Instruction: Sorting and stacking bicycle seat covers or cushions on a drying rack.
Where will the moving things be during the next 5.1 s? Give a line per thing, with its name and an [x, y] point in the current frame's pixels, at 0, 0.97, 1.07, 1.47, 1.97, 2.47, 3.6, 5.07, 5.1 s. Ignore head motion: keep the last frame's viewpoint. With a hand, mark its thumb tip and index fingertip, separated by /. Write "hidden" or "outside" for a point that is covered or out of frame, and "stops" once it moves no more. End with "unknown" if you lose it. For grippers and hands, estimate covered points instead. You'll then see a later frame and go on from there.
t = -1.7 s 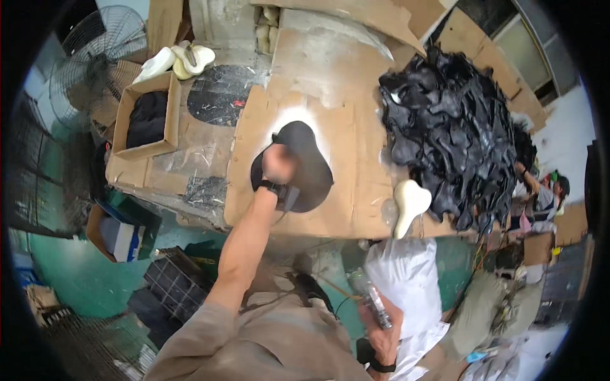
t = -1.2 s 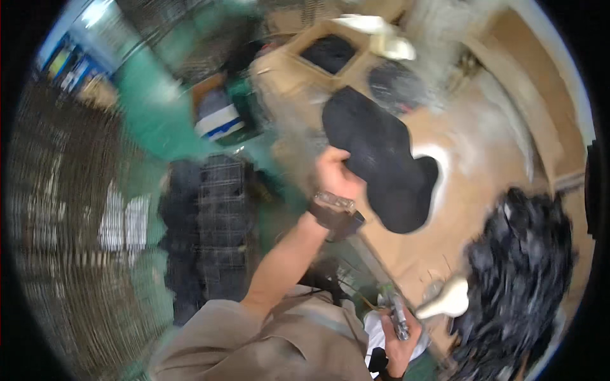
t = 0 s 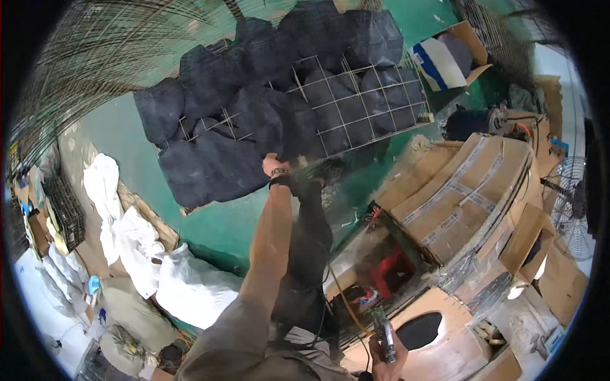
metal spray gun: [384, 335] [387, 344] [387, 353] outside outside outside outside outside outside
left hand: [267, 154]/[264, 153] [288, 164]/[285, 166] [297, 172]/[293, 172] [312, 214]/[309, 211] [367, 207]/[364, 206] [392, 205]/[389, 206] [376, 204]/[373, 208] [436, 280]/[440, 278] [436, 282]/[441, 281]
right hand: [375, 343]/[382, 329] [377, 353]/[389, 340] [380, 361]/[392, 348] outside/[386, 377] outside outside outside outside outside

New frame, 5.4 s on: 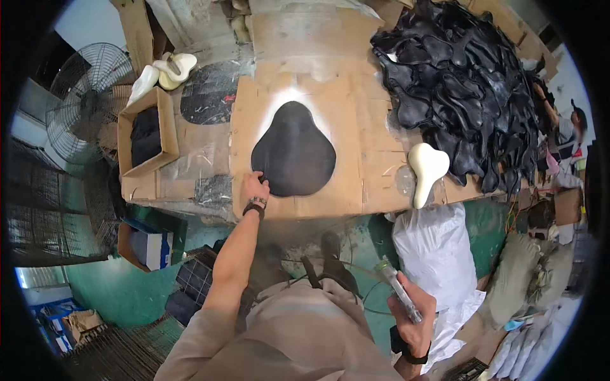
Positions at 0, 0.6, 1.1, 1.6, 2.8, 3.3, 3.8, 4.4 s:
metal spray gun: [400, 292] [390, 273] [356, 284] [283, 278] [270, 283] [352, 263] [364, 262] [354, 264]
black seat cover: [294, 152] [288, 129] [179, 216] [190, 299] [215, 304] stops
left hand: [265, 182]/[260, 173] [256, 121]/[259, 114] [181, 246]/[182, 238] [188, 301]/[188, 300] [261, 299]/[262, 299] [230, 266]/[233, 266] [238, 257]/[243, 254] [242, 261]/[241, 263]
right hand: [390, 303]/[400, 275] [383, 283]/[388, 259] [347, 298]/[348, 284] [287, 293]/[289, 278] [274, 294]/[272, 280] [339, 280]/[347, 249] [356, 275]/[364, 245] [349, 276]/[352, 244]

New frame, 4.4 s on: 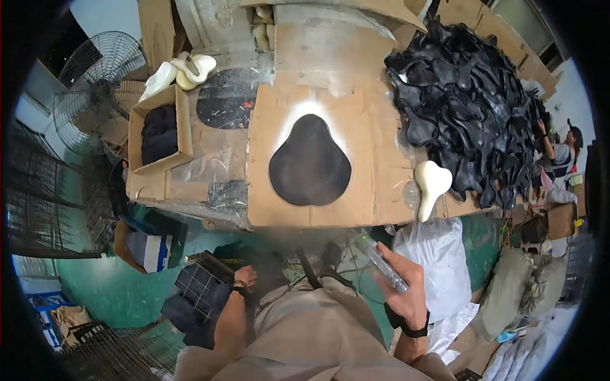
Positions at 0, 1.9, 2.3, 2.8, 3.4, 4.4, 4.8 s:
metal spray gun: [383, 265] [382, 285] [412, 296] [409, 281] [382, 277] [249, 303] [244, 301]
black seat cover: [310, 164] [310, 164] [309, 164] [308, 156] [220, 192] [177, 290] [194, 293]
left hand: [249, 268]/[248, 270] [257, 230]/[258, 226] [276, 191]/[270, 183] [277, 166]/[278, 164] [206, 230]/[204, 216] [185, 308]/[183, 305] [213, 304]/[218, 311]
right hand: [378, 276]/[382, 247] [385, 294]/[390, 267] [406, 305]/[414, 277] [401, 290]/[409, 266] [378, 291]/[374, 273] [248, 311]/[250, 295] [246, 307]/[242, 296]

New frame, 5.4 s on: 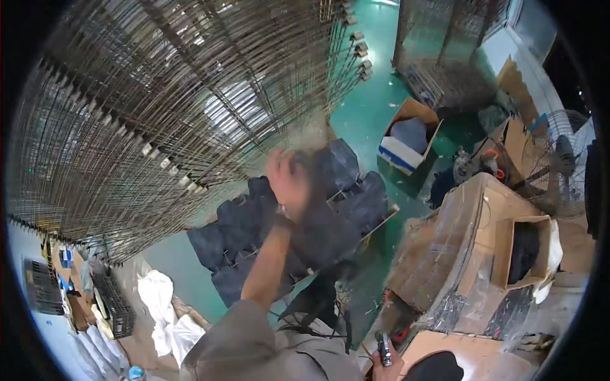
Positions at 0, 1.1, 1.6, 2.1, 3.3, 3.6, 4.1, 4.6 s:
metal spray gun: [384, 349] outside outside outside outside outside outside outside
left hand: [300, 167]/[295, 154] [351, 281]/[352, 279] [377, 286]/[376, 284] [368, 286]/[366, 286] [369, 286]/[369, 289] [370, 289]/[368, 293] [371, 289]/[369, 291] [409, 321]/[412, 321]
right hand: [378, 353]/[386, 342] outside outside outside outside outside outside outside

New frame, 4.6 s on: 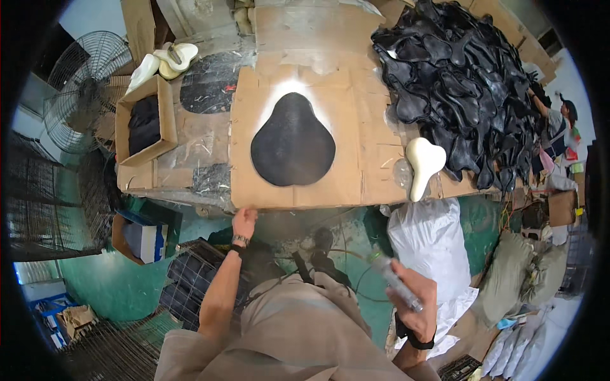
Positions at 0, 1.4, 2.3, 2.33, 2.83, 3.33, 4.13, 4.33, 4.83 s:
metal spray gun: [396, 283] [388, 263] [286, 281] [282, 282] [248, 286] [258, 294] [367, 286] [377, 281] [380, 283]
black seat cover: [293, 143] [278, 98] [195, 291] [193, 288] [163, 309] [171, 302] stops
left hand: [254, 212]/[254, 207] [248, 100]/[254, 86] [178, 307]/[175, 300] [174, 307]/[172, 301] [161, 330]/[159, 324] [257, 285]/[258, 284] [231, 255]/[234, 254] [268, 229]/[268, 221] [313, 194]/[312, 187]
right hand: [391, 292]/[397, 262] [384, 273]/[387, 248] [293, 291]/[290, 281] [288, 292]/[287, 282] [254, 293]/[246, 283] [260, 304]/[255, 285] [361, 297]/[367, 268] [370, 292]/[378, 262] [372, 293]/[381, 265]

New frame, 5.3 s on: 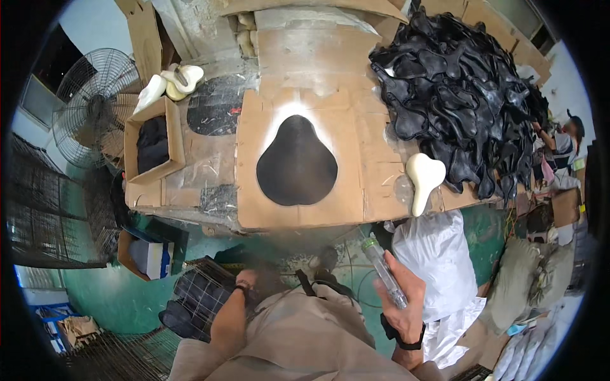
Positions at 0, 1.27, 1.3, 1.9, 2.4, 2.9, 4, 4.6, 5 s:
metal spray gun: [385, 272] [386, 264] [387, 266] [384, 280] [386, 295] [400, 301] [357, 277] [325, 285] [275, 289]
black seat cover: [296, 164] [296, 164] [296, 164] [296, 164] [296, 164] [299, 165] [200, 154] [189, 352] [189, 367]
left hand: [258, 280]/[255, 278] [261, 285]/[259, 283] [261, 284]/[259, 282] [264, 272]/[263, 276] [258, 237]/[259, 234] [274, 192]/[268, 187] [182, 188]/[182, 163] [215, 353]/[209, 347] [207, 368]/[206, 368]
right hand: [379, 287]/[387, 258] [382, 274]/[389, 246] [382, 276]/[389, 250] [377, 294]/[384, 265] [379, 302]/[383, 276] [394, 309]/[403, 284] [357, 287]/[354, 266] [335, 291]/[321, 283] [285, 300]/[275, 289]

